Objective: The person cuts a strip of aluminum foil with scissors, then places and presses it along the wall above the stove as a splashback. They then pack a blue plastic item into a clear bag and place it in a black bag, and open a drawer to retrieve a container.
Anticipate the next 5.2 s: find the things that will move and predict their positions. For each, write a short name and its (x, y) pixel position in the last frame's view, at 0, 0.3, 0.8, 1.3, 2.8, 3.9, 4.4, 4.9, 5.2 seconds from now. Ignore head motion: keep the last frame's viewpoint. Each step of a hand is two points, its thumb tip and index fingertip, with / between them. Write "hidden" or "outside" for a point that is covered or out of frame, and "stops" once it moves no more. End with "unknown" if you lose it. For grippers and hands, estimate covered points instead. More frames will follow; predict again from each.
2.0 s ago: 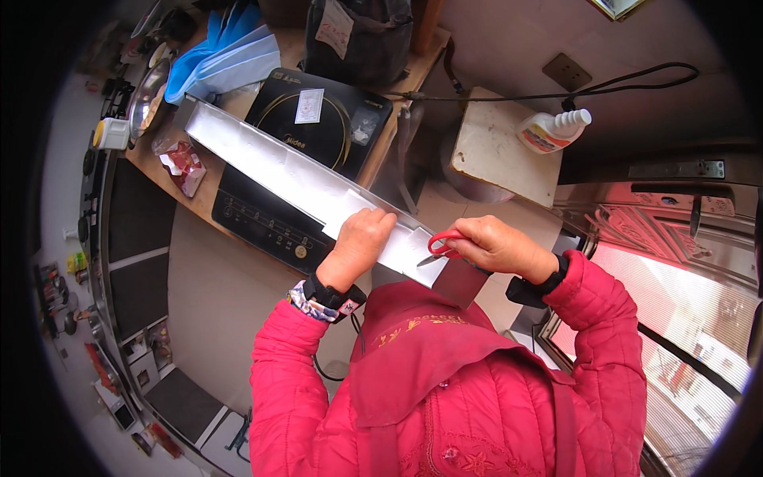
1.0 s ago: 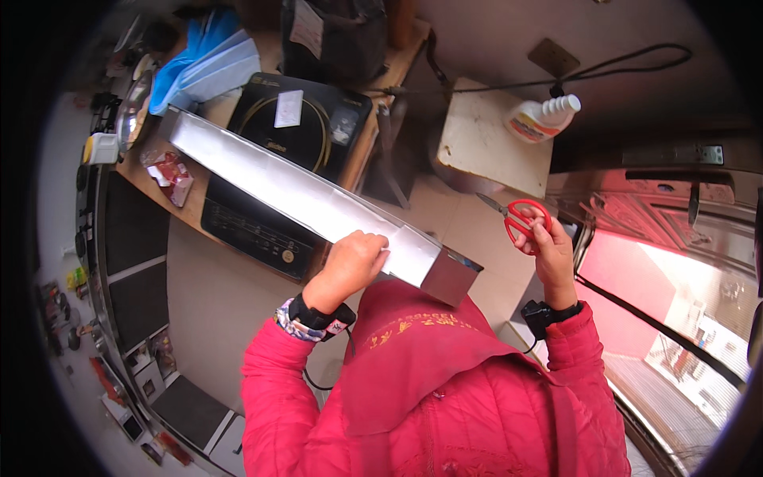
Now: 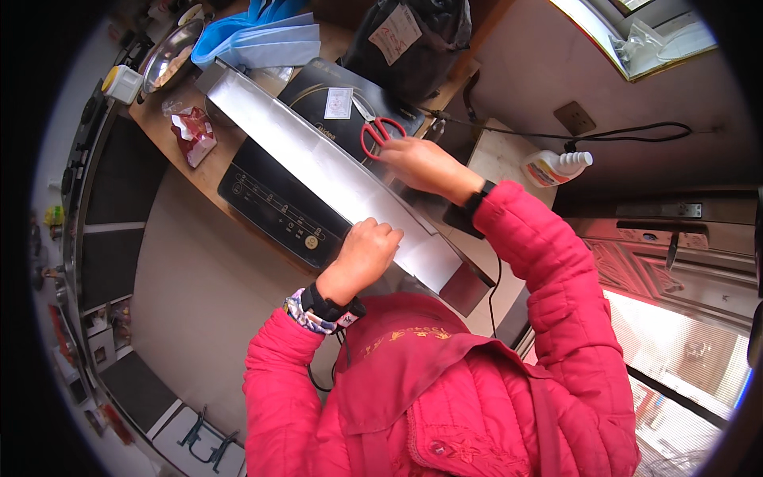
left hand: (392, 248)/(397, 237) (400, 235)/(409, 222) (405, 229)/(411, 222) (411, 225)/(412, 220) (406, 257)/(401, 250) (417, 267)/(411, 265) (372, 251)/(370, 247) (378, 305)/(376, 301) (354, 337)/(348, 335)
right hand: (395, 170)/(391, 164) (438, 244)/(431, 232) (447, 248)/(442, 240) (447, 249)/(446, 243) (447, 247)/(443, 236) (425, 242)/(428, 239) (420, 234)/(427, 236) (401, 252)/(410, 254) (358, 285)/(363, 286)

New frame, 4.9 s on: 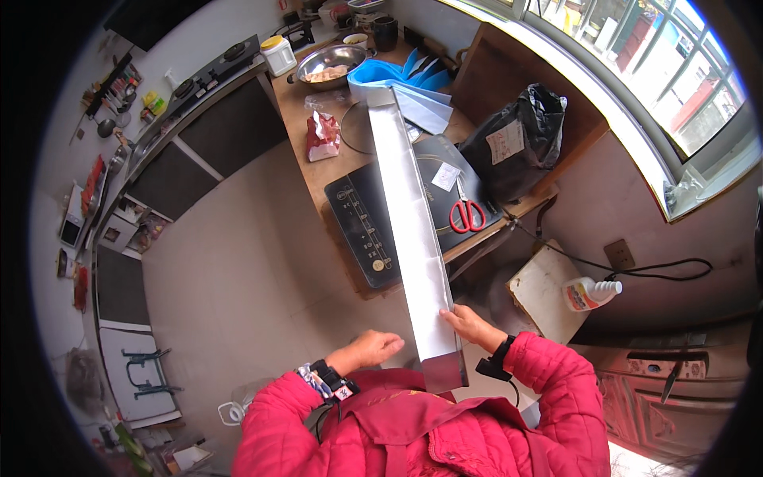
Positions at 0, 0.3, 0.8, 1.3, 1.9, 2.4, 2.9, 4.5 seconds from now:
long metal grease tray with white liner: (409, 217) (400, 225) (348, 229) (363, 216) (352, 225) (258, 201) (221, 145) (186, 53)
left hand: (400, 344)/(398, 343) (363, 361)/(357, 360) (257, 317)/(268, 319) (242, 326)/(257, 326) (247, 318)/(258, 317) (171, 274)/(174, 283) (148, 223)/(151, 218) (134, 115)/(134, 112)
right hand: (440, 312)/(445, 320) (392, 321)/(393, 327) (303, 303)/(306, 312) (449, 145)/(450, 150) (453, 135)/(451, 137) (416, 113)/(415, 113) (347, 74)/(350, 74) (245, 9)/(249, 9)

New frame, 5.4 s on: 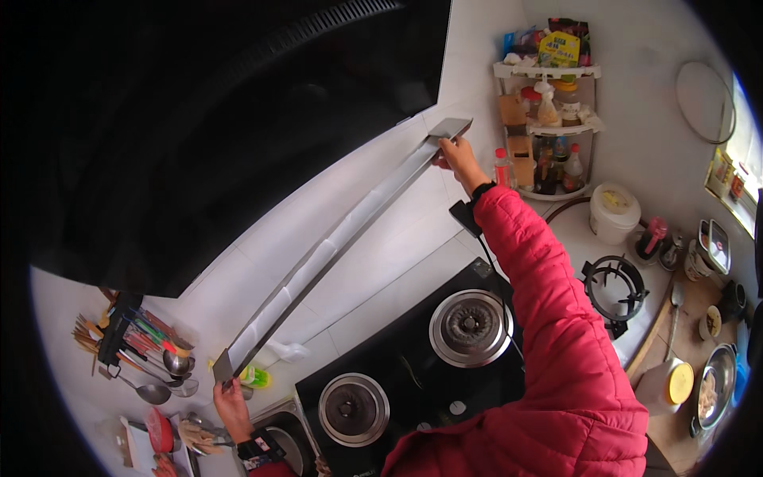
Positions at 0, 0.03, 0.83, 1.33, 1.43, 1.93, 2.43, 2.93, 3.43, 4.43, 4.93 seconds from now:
long metal grease tray with white liner: (328, 248) (326, 246) (318, 208) (315, 208) (317, 207) (309, 217) (287, 226) (274, 222) stops
left hand: (217, 382)/(222, 378) (217, 380)/(222, 377) (193, 359)/(198, 352) (198, 343)/(205, 338) (201, 343)/(209, 338) (209, 346)/(208, 339) (191, 326)/(197, 321) (182, 312)/(187, 306) (180, 305)/(187, 298) (181, 293)/(189, 292) (182, 297)/(189, 295)
right hand: (439, 138)/(437, 139) (437, 135)/(436, 137) (422, 120)/(427, 117) (417, 121)/(427, 117) (415, 121)/(426, 118) (415, 128)/(423, 124) (429, 118)/(428, 124) (434, 114)/(429, 124) (435, 113)/(428, 122) (427, 112)/(422, 124) (422, 112)/(417, 125)

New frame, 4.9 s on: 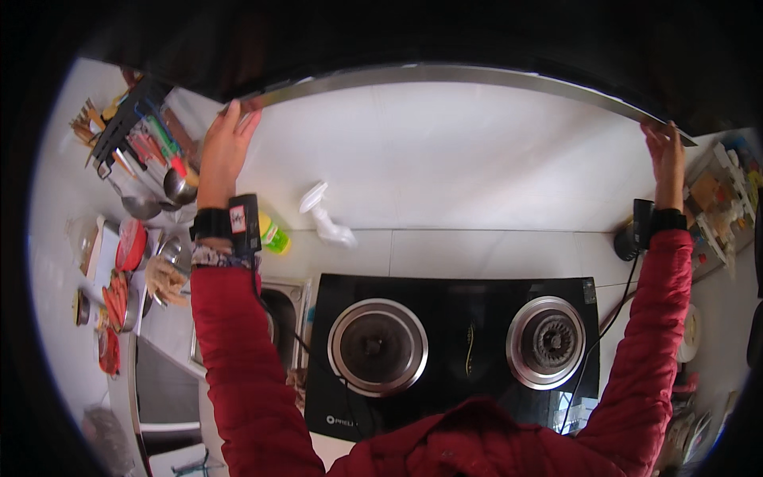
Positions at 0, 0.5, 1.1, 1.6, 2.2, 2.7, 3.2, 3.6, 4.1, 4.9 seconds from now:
long metal grease tray with white liner: (465, 74) (493, 77) (523, 80) (512, 76) stops
left hand: (231, 104)/(245, 106) (236, 121)/(218, 107) (254, 114)/(250, 95) (302, 108)/(299, 81) (297, 117)/(294, 86) (323, 263)/(315, 231) (318, 373)/(322, 362) (328, 357)/(338, 355) (419, 424)/(428, 421) outside
right hand: (670, 121)/(655, 125) (666, 139)/(671, 131) (640, 123)/(647, 109) (550, 105)/(548, 80) (587, 111)/(590, 92) (618, 270)/(611, 258) (649, 376)/(642, 364) (484, 458)/(479, 445) outside outside

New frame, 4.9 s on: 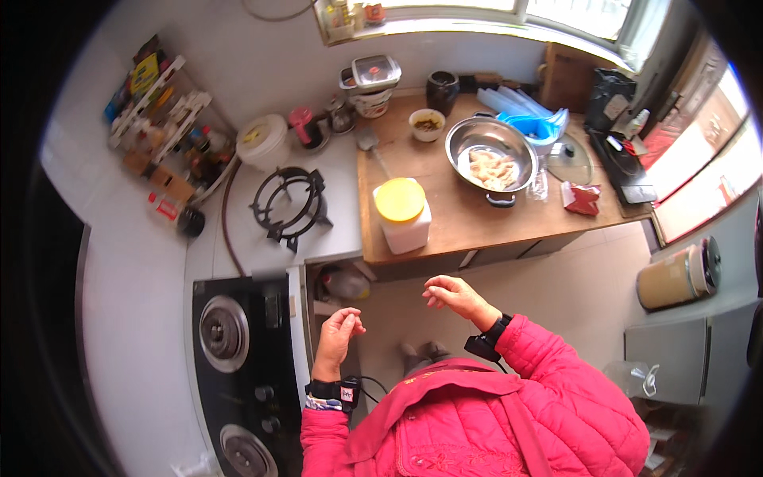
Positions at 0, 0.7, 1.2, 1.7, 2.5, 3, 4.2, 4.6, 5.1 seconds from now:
bundle of blue and white liner strips: (528, 120) (528, 120) (528, 120) (528, 120) (528, 120) (532, 126) (623, 137) (606, 118) (605, 60)
left hand: (351, 317)/(357, 314) (380, 262)/(383, 258) (392, 248)/(379, 235) (371, 247)/(362, 232) (549, 168)/(543, 152) (543, 156)/(536, 149) (602, 133)/(597, 131) (600, 97)/(601, 106) (623, 58)/(623, 53)
right hand: (430, 290)/(423, 289) (466, 259)/(459, 260) (428, 224)/(420, 219) (415, 233)/(410, 220) (564, 207)/(557, 207) (578, 178)/(571, 180) (628, 119)/(629, 100) (609, 104)/(613, 86) (636, 66)/(627, 46)

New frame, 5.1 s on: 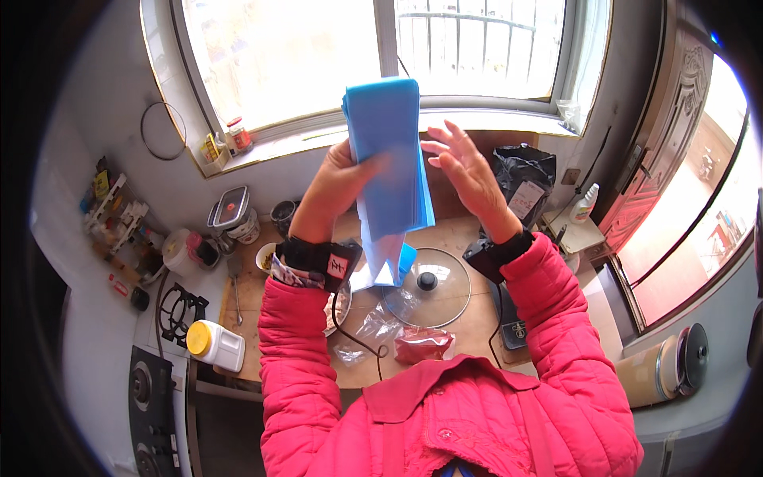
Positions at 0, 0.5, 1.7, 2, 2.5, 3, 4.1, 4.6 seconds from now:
bundle of blue and white liner strips: (387, 167) (417, 155) (463, 134) (424, 184) (429, 232) (398, 203) (442, 266) (450, 248)
left hand: (386, 160)/(393, 147) (433, 127)/(435, 109) (437, 212)/(445, 209) (415, 193)/(434, 194) (425, 206)/(444, 192) (370, 160)/(377, 149) (431, 286)/(444, 269) (416, 264)/(420, 238)
right hand: (440, 157)/(440, 118) (409, 192)/(395, 182) (480, 126)/(461, 126) (454, 178)/(445, 152) (454, 182)/(436, 155) (459, 250)/(420, 262) (481, 215)/(441, 211) (467, 225)/(457, 214)

